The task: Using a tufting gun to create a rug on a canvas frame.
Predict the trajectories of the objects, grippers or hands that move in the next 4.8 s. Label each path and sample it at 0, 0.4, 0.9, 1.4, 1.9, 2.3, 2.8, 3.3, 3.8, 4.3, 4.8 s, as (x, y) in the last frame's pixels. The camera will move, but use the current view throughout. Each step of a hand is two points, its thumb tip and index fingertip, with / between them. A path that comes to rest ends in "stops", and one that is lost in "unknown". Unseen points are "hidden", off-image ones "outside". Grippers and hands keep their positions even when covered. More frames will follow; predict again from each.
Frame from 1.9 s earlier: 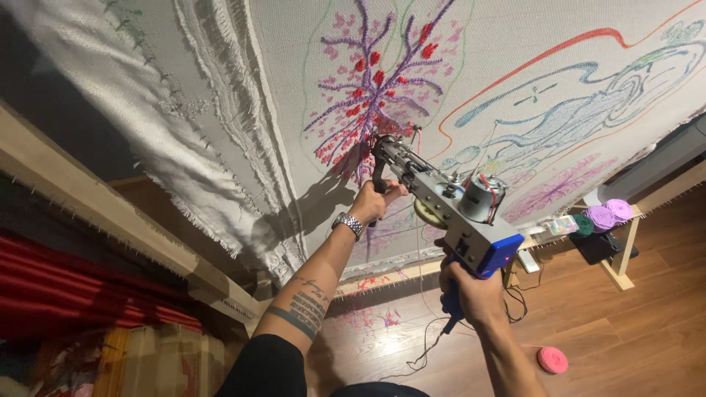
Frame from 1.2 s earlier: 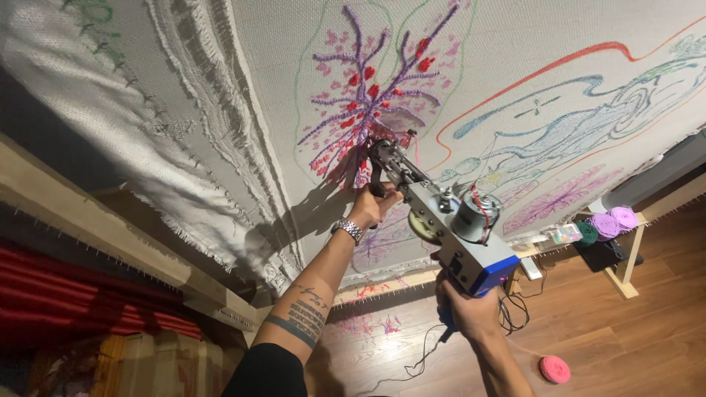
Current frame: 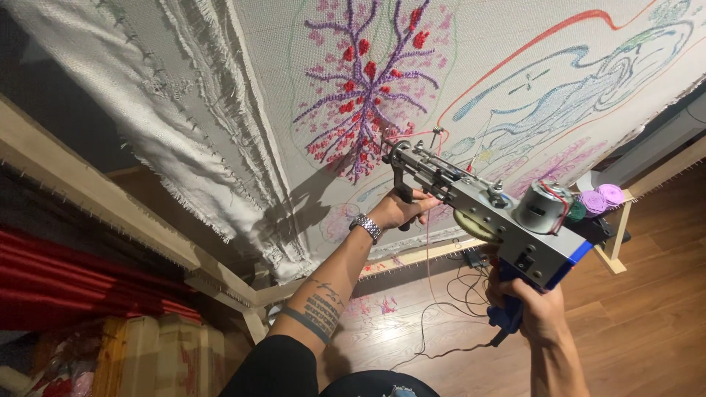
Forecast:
silver and blue tufting gun: (492, 223) (483, 216) (462, 198) (430, 193) (433, 188) (456, 195) (504, 209) (485, 216) (479, 210) (449, 197) (444, 188)
left hand: (435, 204)/(436, 208) (431, 205)/(431, 206) (420, 189)/(416, 190) (396, 169)/(396, 174) (391, 168)/(389, 171) (408, 175)/(406, 176) (439, 190)/(434, 190) (433, 204)/(430, 209) (430, 200)/(430, 201) (412, 175)/(405, 183) (398, 170)/(397, 177)
right hand: (503, 289)/(493, 259) (495, 280)/(484, 253) (473, 259)/(466, 237) (438, 241)/(440, 229) (437, 239)/(437, 231) (463, 249)/(461, 230) (516, 277)/(512, 257) (501, 283)/(484, 250) (496, 274)/(481, 246) (454, 249)/(446, 229) (446, 240)/(442, 231)

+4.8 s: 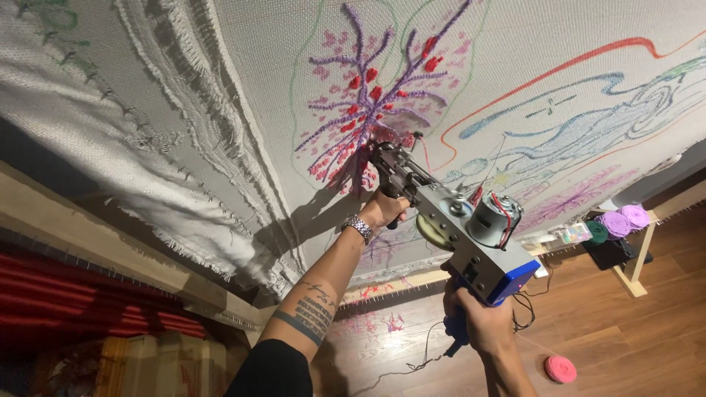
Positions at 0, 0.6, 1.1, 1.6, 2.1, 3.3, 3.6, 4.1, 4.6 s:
silver and blue tufting gun: (457, 230) (496, 247) (541, 278) (555, 297) (560, 298) (551, 296) (547, 301) (543, 302) (540, 302)
left hand: (406, 204)/(405, 211) (438, 225)/(428, 222) (456, 234)/(447, 235) (375, 186)/(364, 180) (376, 188)/(374, 188) (382, 197)/(374, 194) (374, 182)/(374, 176) (377, 183)/(374, 181) (379, 177)/(377, 177)
right hand: (459, 296)/(455, 283) (511, 327)/(494, 287) (552, 377)/(527, 326) (559, 396)/(538, 340) outside/(544, 341) (563, 396)/(539, 346) outside/(533, 348) stops

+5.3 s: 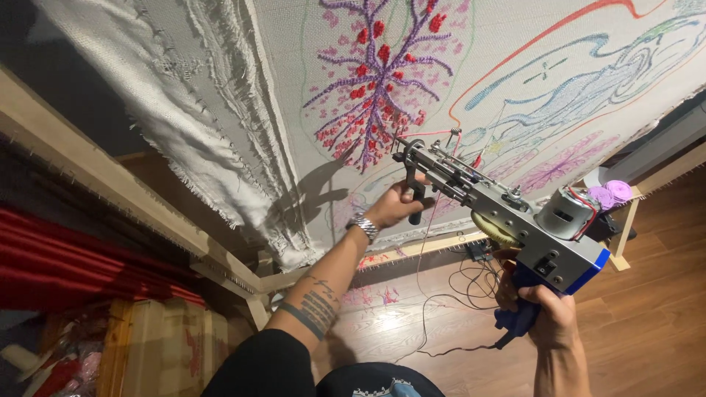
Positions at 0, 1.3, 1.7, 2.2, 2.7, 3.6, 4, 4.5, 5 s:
silver and blue tufting gun: (512, 221) (491, 199) (460, 185) (452, 178) (469, 180) (530, 221) (537, 219) (554, 219) (549, 227)
left hand: (419, 206)/(427, 184) (441, 187)/(432, 190) (417, 167)/(416, 168) (408, 160)/(403, 159) (423, 162)/(416, 160) (454, 188)/(446, 192) (453, 177)/(451, 181) (449, 188)/(456, 161) (369, 128)/(378, 131)
right hand: (525, 293)/(507, 256) (501, 267)/(489, 240) (461, 246)/(455, 218) (451, 234)/(444, 209) (479, 237)/(471, 217) (545, 307)/(521, 269) (545, 308)/(520, 258) (556, 310)/(526, 255) (551, 316)/(527, 265)

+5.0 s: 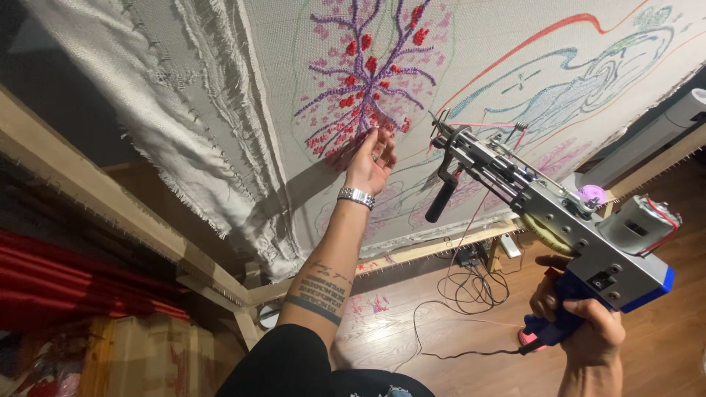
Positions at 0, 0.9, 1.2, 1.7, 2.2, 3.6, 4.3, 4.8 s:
silver and blue tufting gun: (561, 223) (537, 225) (542, 228) (538, 226) (540, 229) (504, 234) (510, 218) (498, 218)
left hand: (374, 132)/(382, 135) (467, 209)/(466, 208) (463, 220)/(464, 218) (465, 214)/(463, 218) (463, 209)/(460, 213) (434, 205)/(430, 200) (429, 194)/(437, 198) (423, 210)/(423, 207)
right hand: (570, 307)/(541, 259) (562, 306)/(537, 271) (569, 306)/(541, 265) (566, 304)/(541, 273) (568, 307)/(553, 276) (540, 293)/(550, 268) (532, 270)/(532, 242) (530, 281)/(512, 258)

